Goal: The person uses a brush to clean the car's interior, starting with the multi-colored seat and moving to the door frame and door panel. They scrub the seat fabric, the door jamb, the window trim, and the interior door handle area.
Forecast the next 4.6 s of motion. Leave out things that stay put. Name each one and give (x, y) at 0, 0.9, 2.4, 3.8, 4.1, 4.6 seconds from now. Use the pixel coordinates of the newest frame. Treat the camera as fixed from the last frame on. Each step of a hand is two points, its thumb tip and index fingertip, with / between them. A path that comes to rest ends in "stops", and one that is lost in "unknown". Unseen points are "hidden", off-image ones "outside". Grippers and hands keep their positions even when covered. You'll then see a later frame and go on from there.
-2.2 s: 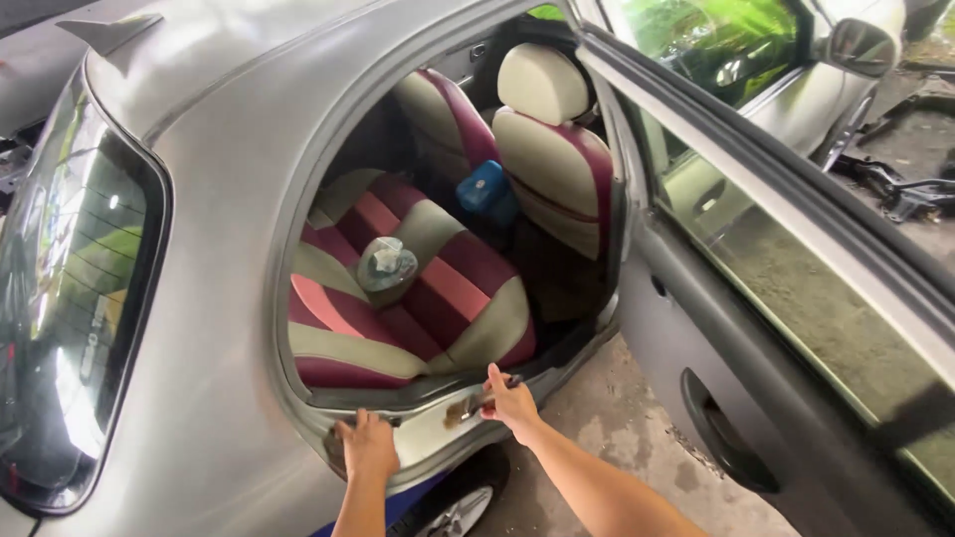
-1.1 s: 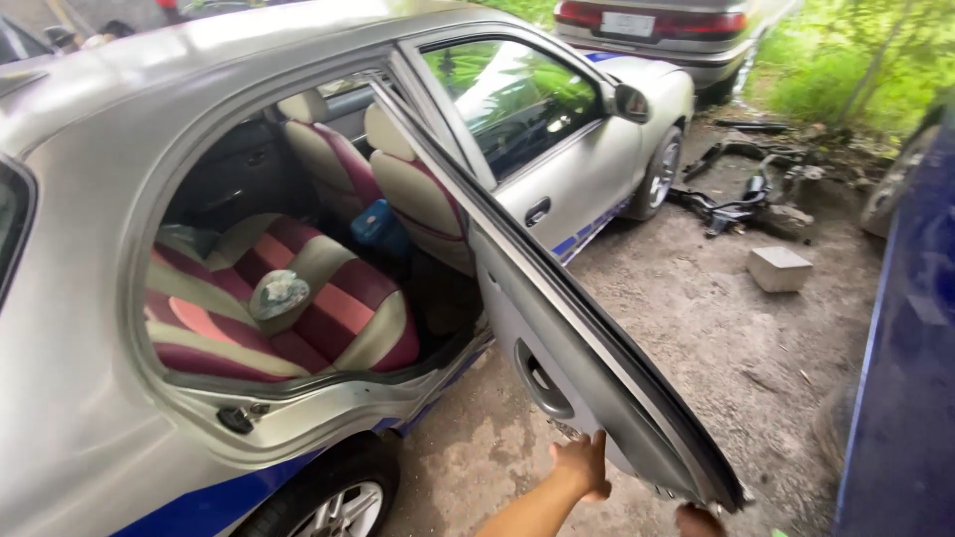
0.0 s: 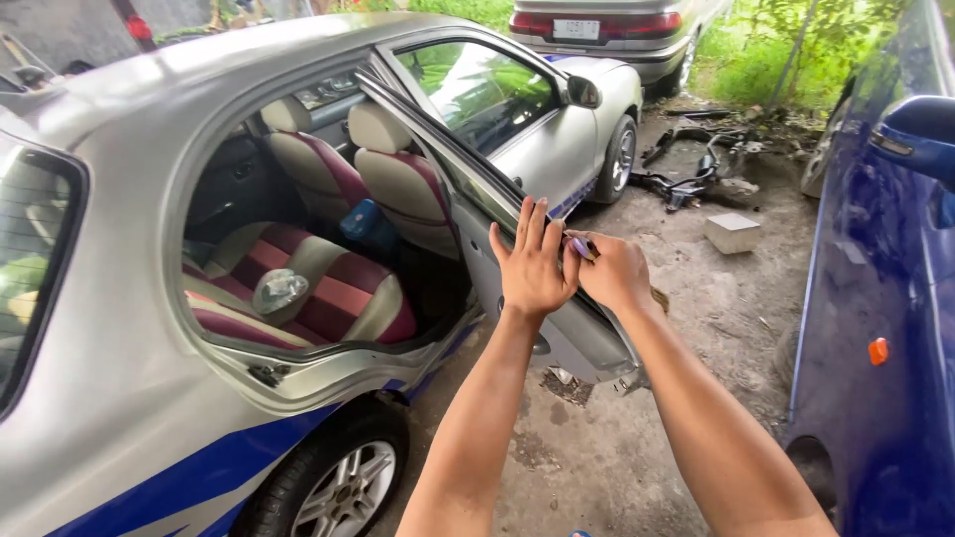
paintbrush with purple-tipped wooden handle: (609, 268) (355, 294) (255, 161) (512, 189) (529, 197) (514, 207)
silver rear car door: (515, 257) (412, 275) (356, 225) (372, 248) stops
left hand: (571, 244)/(562, 228) (284, 285)/(278, 248) (199, 226)/(129, 181) (438, 179)/(432, 190) (479, 191)/(474, 194) (486, 178)/(465, 190)
right hand: (574, 247)/(572, 237) (312, 275)/(306, 269) (225, 207)/(185, 158) (487, 180)/(492, 181) (523, 194)/(527, 200) (502, 197)/(510, 206)

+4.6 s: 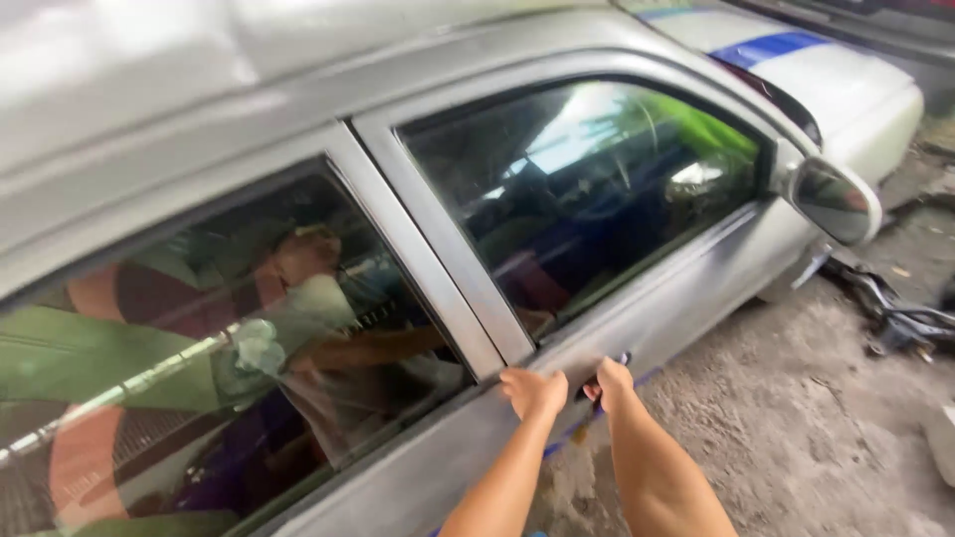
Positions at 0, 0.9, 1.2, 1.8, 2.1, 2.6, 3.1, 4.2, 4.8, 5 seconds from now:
paintbrush with purple-tipped wooden handle: (603, 382) (645, 439) (730, 484) outside outside outside outside outside outside hidden
silver front car door with side mirror: (642, 283) (691, 295) (754, 338) (888, 414) (950, 439) outside outside outside outside outside
left hand: (557, 376)/(512, 378) (603, 410)/(558, 418) (695, 517)/(668, 506) outside outside outside outside outside outside outside
right hand: (588, 359)/(598, 369) (656, 385)/(644, 402) (739, 428)/(719, 459) (906, 516)/outside outside outside outside outside outside unknown

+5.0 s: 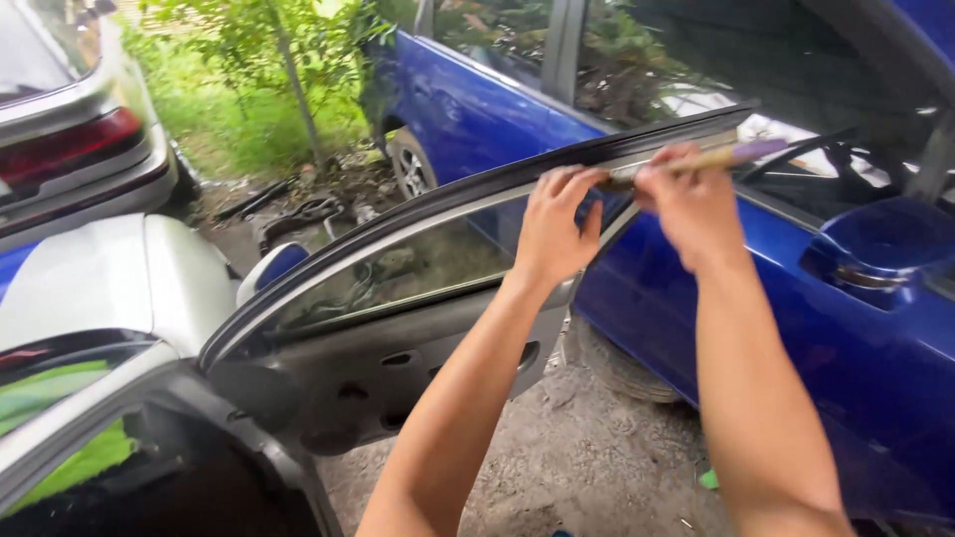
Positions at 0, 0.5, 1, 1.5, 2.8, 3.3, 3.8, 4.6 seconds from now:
paintbrush with purple-tipped wooden handle: (689, 161) (761, 89) (720, 91) (689, 96) (518, 148) (434, 205) (436, 187) (504, 161)
silver front car door with side mirror: (410, 328) (405, 311) (395, 313) (387, 325) (376, 341) (390, 338) (373, 347) (380, 340)
left hand: (595, 202)/(606, 172) (578, 166)/(605, 142) (578, 163)/(600, 142) (574, 167)/(584, 155) (448, 205)/(436, 204) (395, 220)/(383, 234) (389, 233)/(380, 239) (383, 238)/(376, 248)
right hand: (638, 171)/(649, 165) (752, 81)/(769, 81) (691, 91)/(696, 104) (668, 100)/(684, 105) (499, 146)/(514, 157) (402, 208)/(417, 211) (415, 185)/(427, 190) (482, 162)/(498, 159)

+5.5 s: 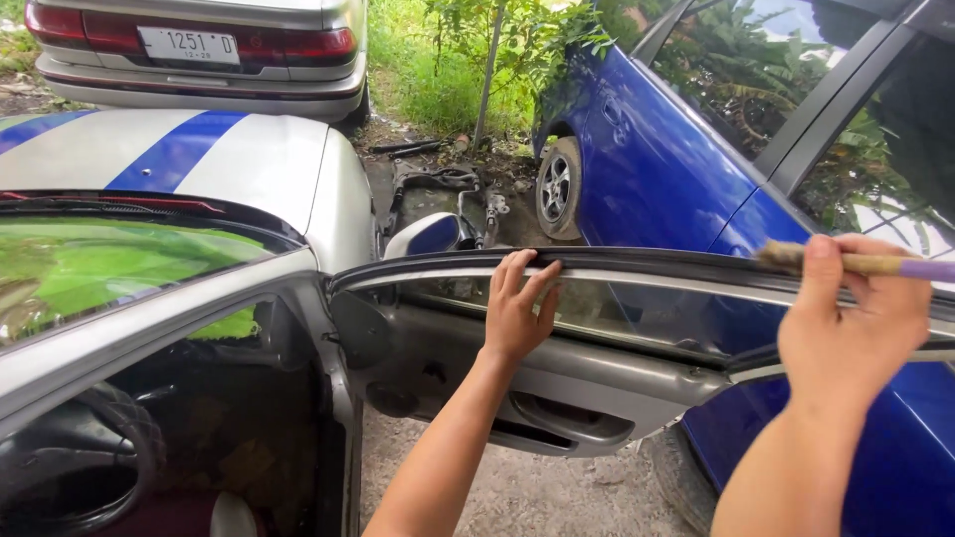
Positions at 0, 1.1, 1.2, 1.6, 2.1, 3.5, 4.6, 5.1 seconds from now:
paintbrush with purple-tipped wooden handle: (854, 264) (454, 243) (434, 245) (477, 237) (526, 244) (385, 254) (326, 243) (330, 249)
silver front car door with side mirror: (537, 351) (511, 324) (511, 327) (491, 313) (508, 317) (489, 314) (464, 308) (467, 328)
left hand: (557, 285)/(559, 264) (454, 275)/(455, 255) (444, 278)/(447, 260) (485, 248)/(481, 224) (536, 255)/(537, 243) (394, 261)/(399, 254) (335, 297)/(335, 293) (343, 306)/(346, 301)
right hand: (815, 240)/(828, 247) (453, 244)/(461, 244) (435, 250)/(441, 245) (457, 235)/(466, 230) (655, 220)/(658, 239) (377, 261)/(373, 219) (319, 251)/(325, 240) (335, 257)/(346, 257)

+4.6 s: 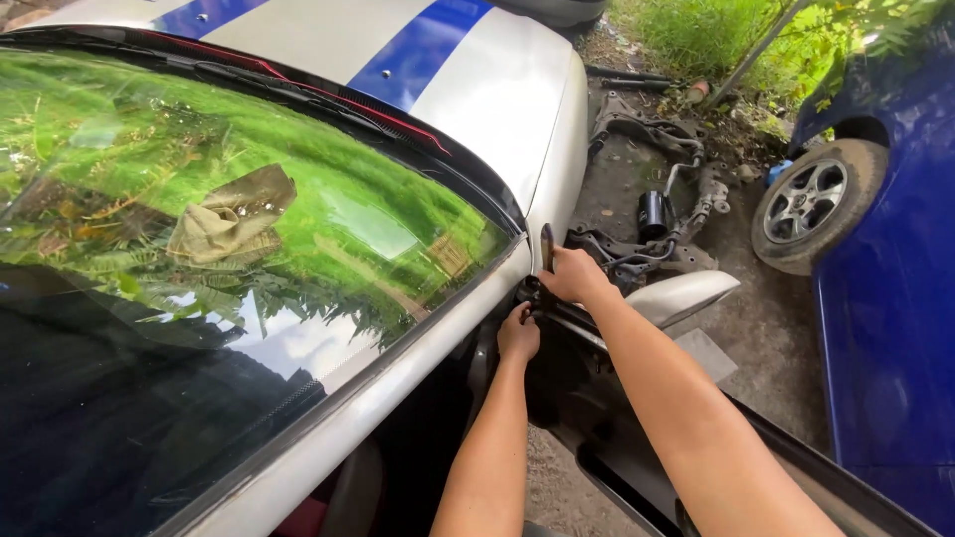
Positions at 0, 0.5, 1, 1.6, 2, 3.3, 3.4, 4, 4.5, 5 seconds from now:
paintbrush with purple-tipped wooden handle: (548, 261) (554, 277) (554, 281) (534, 274) (538, 266) outside outside hidden hidden hidden
silver front car door with side mirror: (686, 418) (669, 427) (670, 430) (661, 427) (665, 426) outside outside outside outside outside
left hand: (530, 320)/(528, 307) (530, 324)/(532, 313) (533, 330)/(535, 315) (529, 334)/(526, 317) (526, 349)/(521, 336) outside/(875, 488) outside outside unknown
right hand: (539, 272)/(546, 252) (557, 292)/(567, 292) (563, 298)/(567, 290) (535, 294)/(545, 280) (530, 271)/(541, 274) outside outside unknown

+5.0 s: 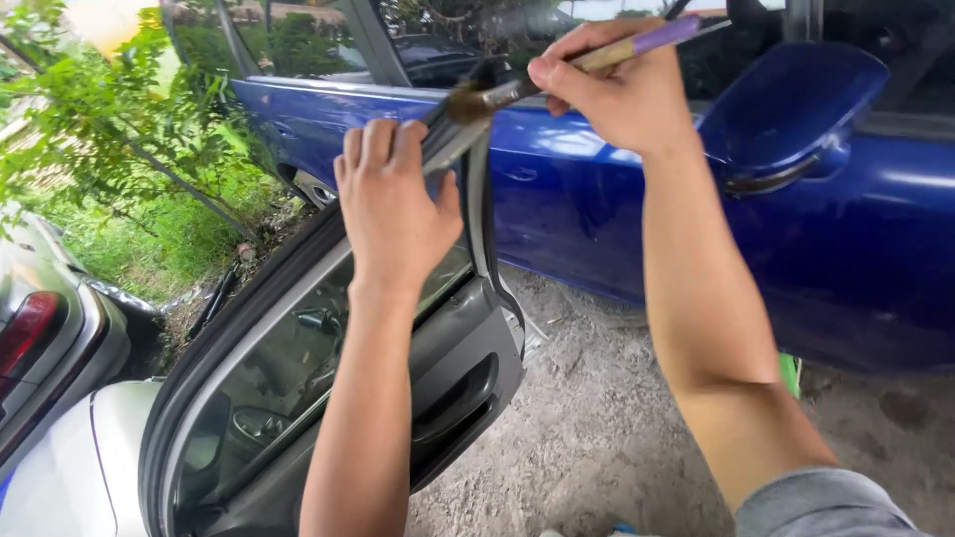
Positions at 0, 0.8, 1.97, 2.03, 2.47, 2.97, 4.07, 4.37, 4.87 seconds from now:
paintbrush with purple-tipped wooden handle: (579, 64) (553, 178) (544, 189) (547, 193) (565, 236) (533, 231) (410, 298) (391, 311) (367, 320)
silver front car door with side mirror: (351, 391) (477, 272) (407, 302) (398, 317) (437, 360) (400, 370) (385, 387) (375, 394) (365, 407)
left hand: (446, 172)/(419, 136) (479, 130)/(450, 112) (477, 191)/(478, 165) (472, 198)/(469, 172) (410, 242)/(385, 217) (451, 301)/(441, 302) (456, 327)/(396, 336) (449, 335)/(382, 345) (427, 356)/(361, 364)
right hand: (530, 60)/(542, 70) (525, 167)/(531, 162) (523, 187)/(527, 178) (524, 186)/(529, 181) (550, 222)/(549, 228) (508, 229)/(525, 248) (425, 306)/(431, 301) (386, 318)/(396, 313) (360, 335)/(377, 315)

